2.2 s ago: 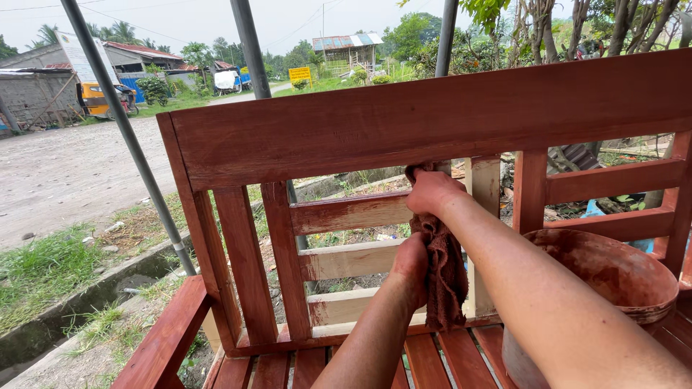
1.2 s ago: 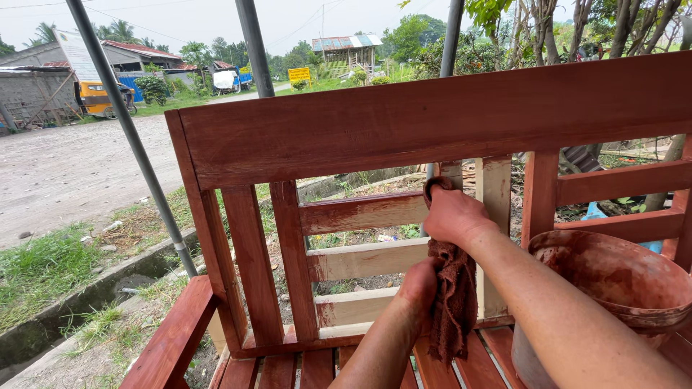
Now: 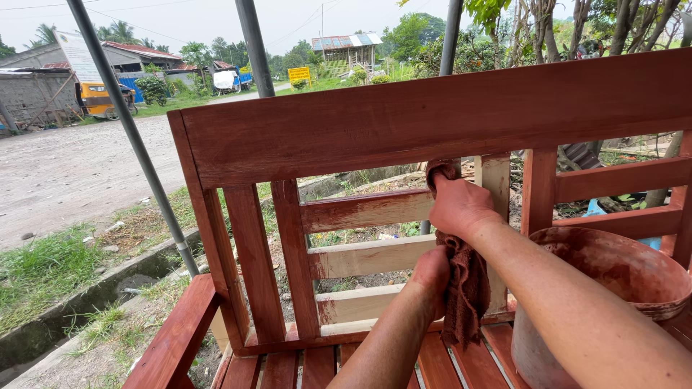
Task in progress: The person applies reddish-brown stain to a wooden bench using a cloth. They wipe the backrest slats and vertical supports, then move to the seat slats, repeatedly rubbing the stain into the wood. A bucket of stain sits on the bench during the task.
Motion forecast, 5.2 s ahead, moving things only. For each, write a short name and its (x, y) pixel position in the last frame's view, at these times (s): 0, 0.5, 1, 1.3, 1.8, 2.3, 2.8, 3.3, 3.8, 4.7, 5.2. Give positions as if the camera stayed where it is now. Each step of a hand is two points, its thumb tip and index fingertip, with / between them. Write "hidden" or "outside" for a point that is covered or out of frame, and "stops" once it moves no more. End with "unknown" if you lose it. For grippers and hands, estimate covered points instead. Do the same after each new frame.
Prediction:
reddish-brown stained cloth: (463, 270) (445, 271) (366, 298) (383, 294) (452, 297) (455, 299) (455, 302) (426, 304) (341, 324) (438, 296) (437, 300)
left hand: (451, 248)/(475, 256) (433, 248)/(459, 256) (349, 276)/(374, 278) (366, 259)/(396, 269) (475, 309)/(465, 299) (464, 303)/(461, 297) (463, 304)/(459, 297) (434, 314)/(435, 310) (352, 327)/(355, 322) (440, 335)/(417, 315) (437, 347)/(422, 325)
right hand: (444, 209)/(442, 189) (429, 204)/(428, 182) (335, 232)/(329, 202) (362, 229)/(360, 203) (440, 249)/(446, 230) (439, 252)/(435, 233) (439, 253)/(434, 234) (415, 251)/(414, 232) (327, 270)/(322, 247) (433, 253)/(432, 235) (431, 253)/(433, 234)

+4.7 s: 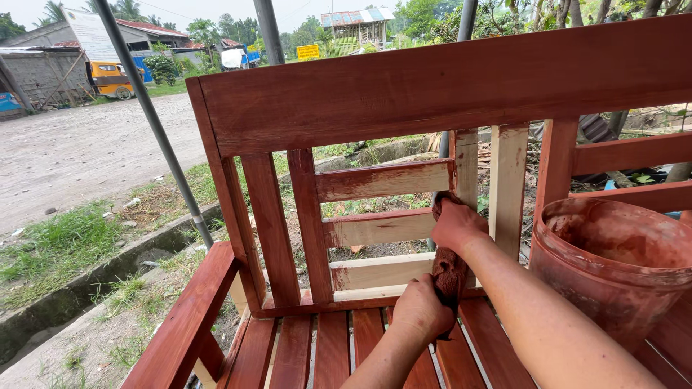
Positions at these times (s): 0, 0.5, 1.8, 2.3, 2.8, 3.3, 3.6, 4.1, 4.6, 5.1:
reddish-brown stained cloth: (448, 270) (447, 273) (356, 277) (360, 275) (364, 277) (420, 277) (473, 281) (458, 276) (464, 307) (463, 304)
left hand: (449, 306)/(427, 287) (446, 317)/(431, 297) (359, 314)/(354, 297) (366, 314)/(357, 299) (381, 313)/(371, 309) (427, 314)/(411, 296) (485, 317)/(470, 312) (464, 315)/(448, 309) (463, 341)/(451, 336) (466, 333)/(462, 336)
right hand: (444, 228)/(444, 211) (442, 228)/(444, 210) (335, 238)/(338, 217) (338, 237)/(341, 224) (345, 239)/(348, 229) (405, 231)/(406, 214) (456, 232)/(457, 218) (445, 231)/(449, 216) (454, 263)/(453, 257) (446, 258)/(443, 242)

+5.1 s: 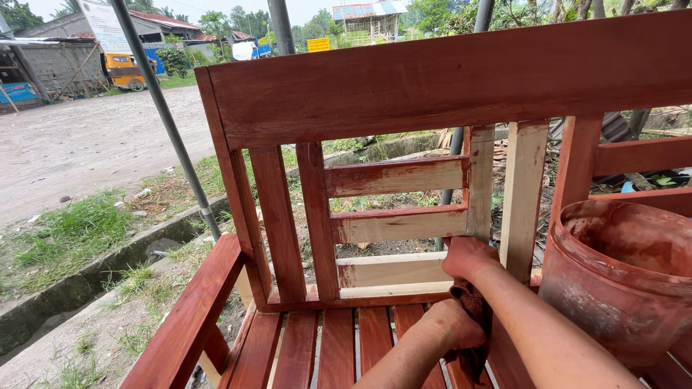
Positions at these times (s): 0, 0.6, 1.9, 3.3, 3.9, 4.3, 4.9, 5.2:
reddish-brown stained cloth: (471, 305) (474, 313) (435, 325) (416, 321) (365, 322) (367, 314) (375, 327) (404, 323)
left hand: (473, 335)/(469, 337) (472, 346)/(467, 352) (439, 370)/(425, 363) (413, 368)/(407, 356) (367, 368)/(360, 364) (373, 359)/(366, 357) (381, 362)/(372, 360) (409, 362)/(403, 362)
right hand: (455, 257)/(452, 241) (456, 265)/(453, 247) (425, 276)/(425, 251) (405, 279)/(403, 253) (349, 285)/(359, 251) (347, 277)/(350, 248) (362, 283)/(363, 269) (395, 281)/(396, 270)

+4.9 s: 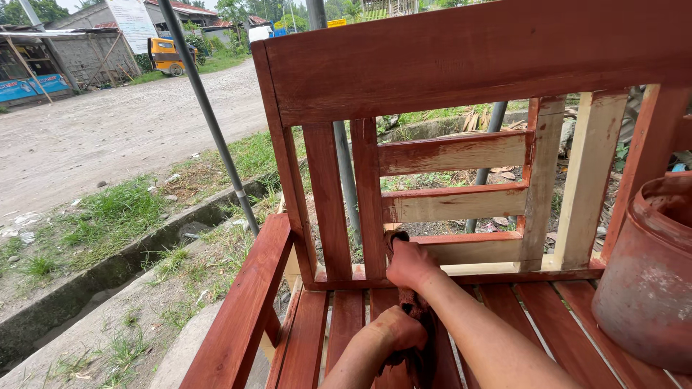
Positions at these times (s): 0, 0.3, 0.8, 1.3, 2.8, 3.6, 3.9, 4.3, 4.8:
reddish-brown stained cloth: (413, 308) (444, 305) (517, 322) (511, 313) (424, 304) (408, 301) (440, 340) (430, 326) (413, 329)
left hand: (421, 342)/(410, 340) (450, 343)/(442, 343) (515, 359)/(500, 352) (515, 353)/(499, 345) (433, 347)/(417, 344) (422, 336)/(412, 340) (444, 365)/(434, 366) (421, 362)/(411, 366) (405, 356)/(397, 357)
right hand: (399, 265)/(399, 251) (433, 264)/(433, 253) (506, 270)/(507, 258) (504, 268)/(502, 261) (408, 264)/(410, 242) (398, 260)/(399, 245) (416, 288)/(409, 273) (413, 300)/(409, 293) (389, 298)/(394, 289)

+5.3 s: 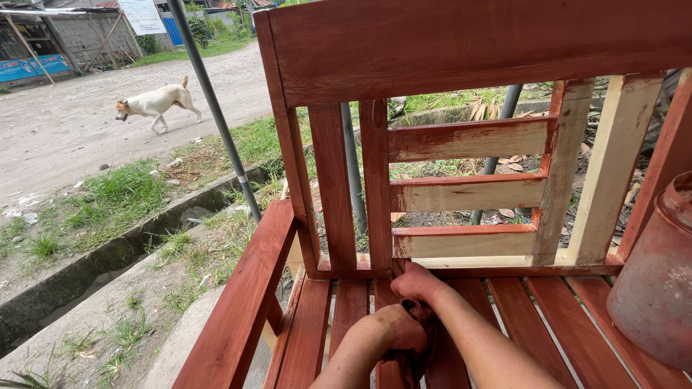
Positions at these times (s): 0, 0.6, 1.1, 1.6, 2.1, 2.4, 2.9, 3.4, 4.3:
reddish-brown stained cloth: (417, 319) (420, 316) (511, 317) (427, 316) (488, 311) (526, 329) (521, 327) (500, 319) (470, 314)
left hand: (413, 349)/(406, 352) (425, 345)/(421, 349) (503, 343)/(492, 336) (430, 346)/(417, 347) (489, 343)/(470, 344) (532, 365)/(509, 366) (528, 364)/(505, 356) (512, 353)/(489, 349) (485, 347)/(471, 338)
right hand: (397, 287)/(400, 276) (409, 288)/(409, 269) (502, 281)/(509, 263) (409, 286)/(412, 269) (478, 280)/(484, 263) (514, 296)/(512, 276) (505, 294)/(507, 275) (476, 286)/(476, 270) (457, 287)/(461, 273)

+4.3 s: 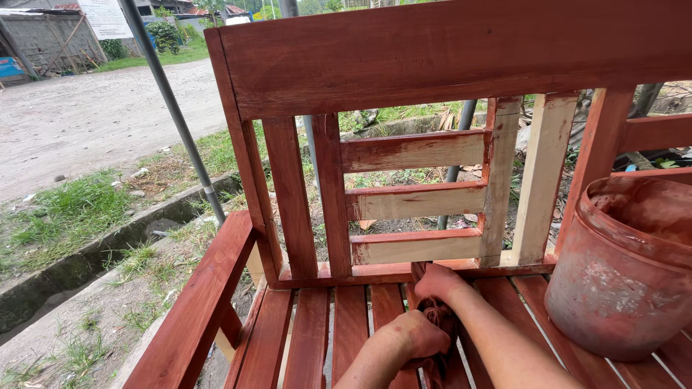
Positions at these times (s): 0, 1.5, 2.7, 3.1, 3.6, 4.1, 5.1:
reddish-brown stained cloth: (434, 318) (398, 320) (456, 225) (472, 155) (345, 168) (462, 152) (472, 162)
left hand: (445, 349)/(433, 340) (407, 349)/(392, 346) (459, 239)/(434, 209) (465, 181)/(495, 159) (344, 189)/(363, 168) (471, 174)/(491, 154) (483, 180)/(499, 164)
right hand: (422, 292)/(426, 278) (385, 296)/(390, 285) (510, 221)/(462, 223) (476, 261)/(463, 262) (473, 294)/(484, 263) (470, 298)/(484, 259) (479, 300)/(479, 257)

